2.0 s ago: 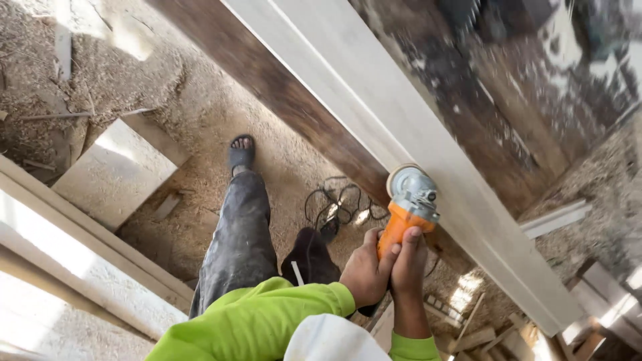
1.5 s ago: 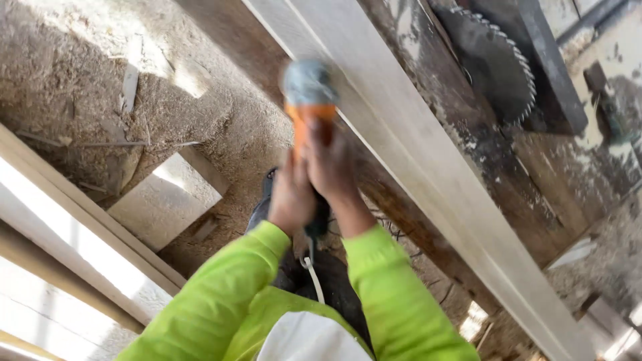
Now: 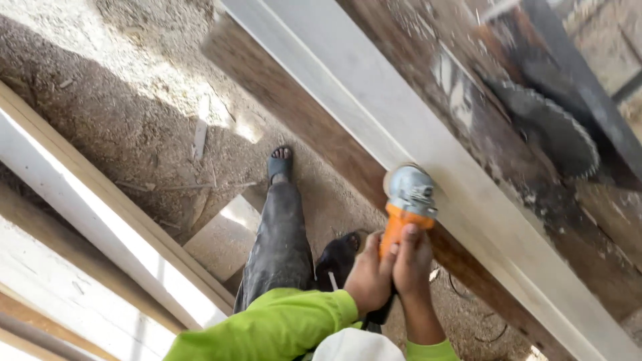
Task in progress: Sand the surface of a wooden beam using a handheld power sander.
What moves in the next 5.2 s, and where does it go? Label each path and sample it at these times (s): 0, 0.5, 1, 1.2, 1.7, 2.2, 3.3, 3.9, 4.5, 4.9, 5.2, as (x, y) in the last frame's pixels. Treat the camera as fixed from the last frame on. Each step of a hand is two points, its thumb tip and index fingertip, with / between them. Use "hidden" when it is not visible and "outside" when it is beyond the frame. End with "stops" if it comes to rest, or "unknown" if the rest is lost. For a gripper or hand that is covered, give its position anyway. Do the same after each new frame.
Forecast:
orange handheld disc sander: (405, 219) (262, 115) (440, 219) (480, 257) (330, 152) (263, 94) (201, 52) (191, 65) (273, 91) (370, 180) (432, 234)
left hand: (393, 246)/(385, 232) (265, 165)/(263, 149) (432, 237)/(419, 235) (472, 272)/(451, 267) (315, 171)/(311, 167) (256, 140)/(259, 120) (179, 71)/(195, 84) (164, 83)/(184, 93) (257, 117)/(260, 119) (356, 200)/(359, 199) (410, 261)/(411, 250)
right hand: (412, 227)/(397, 227) (256, 116)/(262, 126) (452, 220)/(436, 217) (498, 259)/(473, 256) (338, 155)/(334, 156) (258, 93)/(262, 115) (207, 50)/(221, 73) (199, 69)/(214, 87) (270, 90)/(270, 104) (371, 183)/(361, 190) (441, 244)/(427, 242)

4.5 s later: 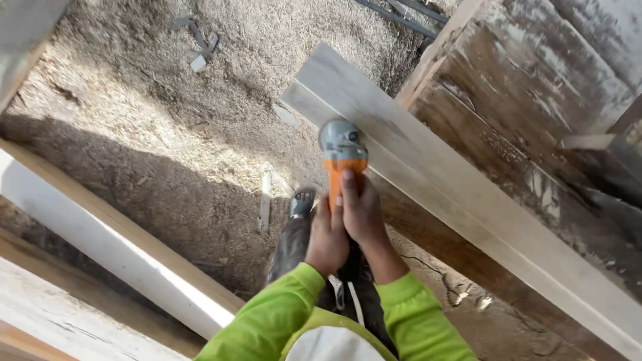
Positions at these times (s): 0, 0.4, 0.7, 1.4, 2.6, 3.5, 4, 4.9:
orange handheld disc sander: (344, 170) (448, 231) (512, 263) (464, 254) (268, 208) (545, 315) outside (607, 349)
left hand: (337, 200)/(332, 195) (443, 256)/(441, 251) (496, 296)/(492, 283) (467, 296)/(464, 279) (266, 235)/(271, 229) (536, 337)/(526, 332) outside outside/(576, 360)
right hand: (347, 174)/(340, 181) (453, 236)/(437, 240) (528, 276)/(507, 272) (474, 257)/(462, 266) (265, 212)/(278, 222) (560, 325)/(537, 320) outside outside/(607, 354)

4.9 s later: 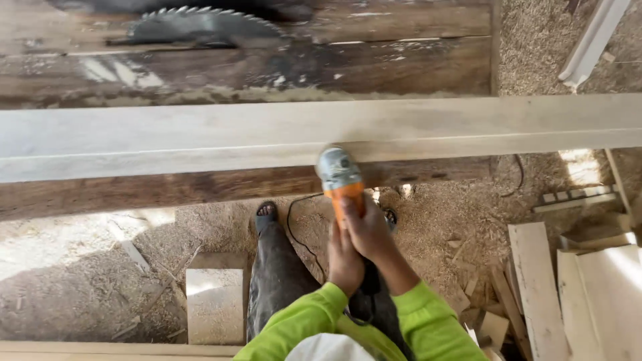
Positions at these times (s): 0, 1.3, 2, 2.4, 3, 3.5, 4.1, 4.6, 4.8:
orange handheld disc sander: (345, 195) (200, 205) (412, 186) (544, 181) (366, 181) (525, 199) (533, 229) (516, 228) (539, 232)
left hand: (346, 232)/(347, 223) (213, 235)/(230, 223) (419, 210)/(418, 210) (549, 194)/(523, 200) (370, 218)/(370, 211) (528, 223)/(525, 217) (526, 289)/(508, 271) (417, 205)/(405, 190) (423, 154)/(402, 142)
right hand: (344, 201)/(348, 199) (189, 216)/(206, 216) (416, 189)/(406, 194) (554, 180)/(530, 195) (389, 188)/(378, 186) (541, 201)/(520, 208) (532, 230)/(518, 226) (520, 217)/(513, 214) (550, 223)/(540, 221)

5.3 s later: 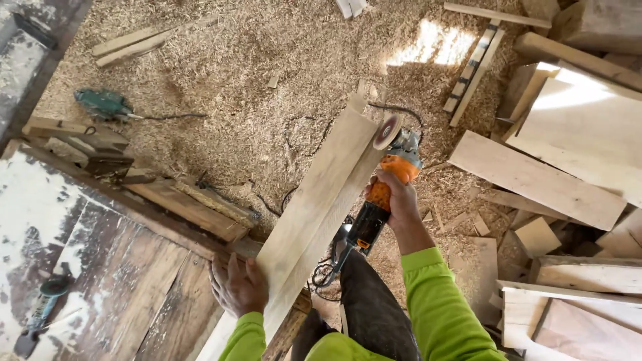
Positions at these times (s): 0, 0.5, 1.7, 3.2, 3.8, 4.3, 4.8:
orange handheld disc sander: (387, 186) (389, 181) (363, 208) (399, 166) (363, 200) (274, 302) (353, 215)
long pale wooden beam: (304, 236) (309, 230) (299, 225) (276, 242) stops
left hand: (250, 254)/(233, 250) (253, 259)/(243, 259) (247, 260)/(240, 259) (391, 221)/(369, 187) (354, 260)/(339, 227) outside/(256, 323) (232, 348)/(228, 337)
right hand: (379, 175)/(381, 172) (385, 168)/(383, 170) (356, 200)/(356, 198) (391, 163)/(387, 163) (351, 197)/(352, 195) (262, 300)/(262, 302) (338, 212)/(346, 201)

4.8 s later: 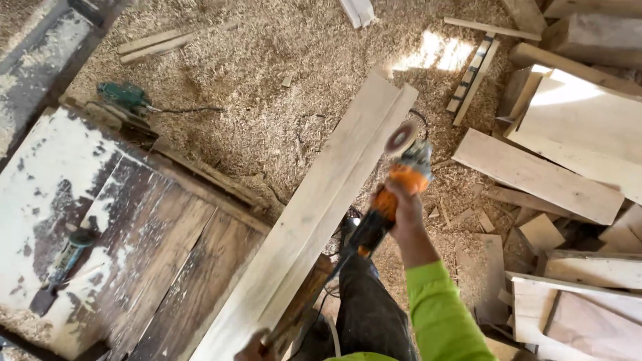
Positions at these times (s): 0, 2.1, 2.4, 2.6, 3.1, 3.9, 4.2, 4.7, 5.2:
orange handheld disc sander: (398, 189) (400, 236) (408, 184) (407, 164) (394, 190) (281, 345) (307, 311) (350, 244) (316, 284)
long pale wooden beam: (301, 231) (303, 202) (319, 214) (319, 215) (321, 222) (266, 285) stops
left hand: (266, 335)/(261, 325) (250, 316)/(204, 299) (236, 317)/(196, 309) (219, 283)/(188, 277) (228, 279)/(198, 268) (208, 283)/(221, 276) outside/(284, 312) (343, 300)/(326, 248) (303, 346)/(294, 290)
right hand: (385, 184)/(390, 176) (393, 226)/(391, 220) (400, 172)/(401, 168) (402, 153)/(400, 153) (383, 181)/(385, 181) (270, 336)/(271, 332) (317, 304)/(304, 297) (374, 241)/(346, 232) (339, 277)/(314, 272)

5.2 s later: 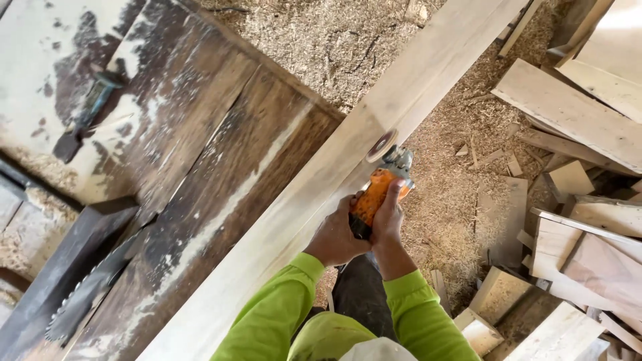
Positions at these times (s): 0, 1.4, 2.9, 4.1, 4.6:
orange handheld disc sander: (379, 190) (387, 177) (322, 246) (386, 204) (324, 268)
left hand: (371, 244)/(356, 194) (387, 231)/(369, 178) (309, 303)/(301, 245) (371, 259)/(359, 206) (308, 326)/(301, 273)
right hand: (403, 183)/(372, 185) (414, 169)/(384, 160) (346, 243)/(318, 229) (408, 196)/(378, 195) (346, 259)/(321, 257)

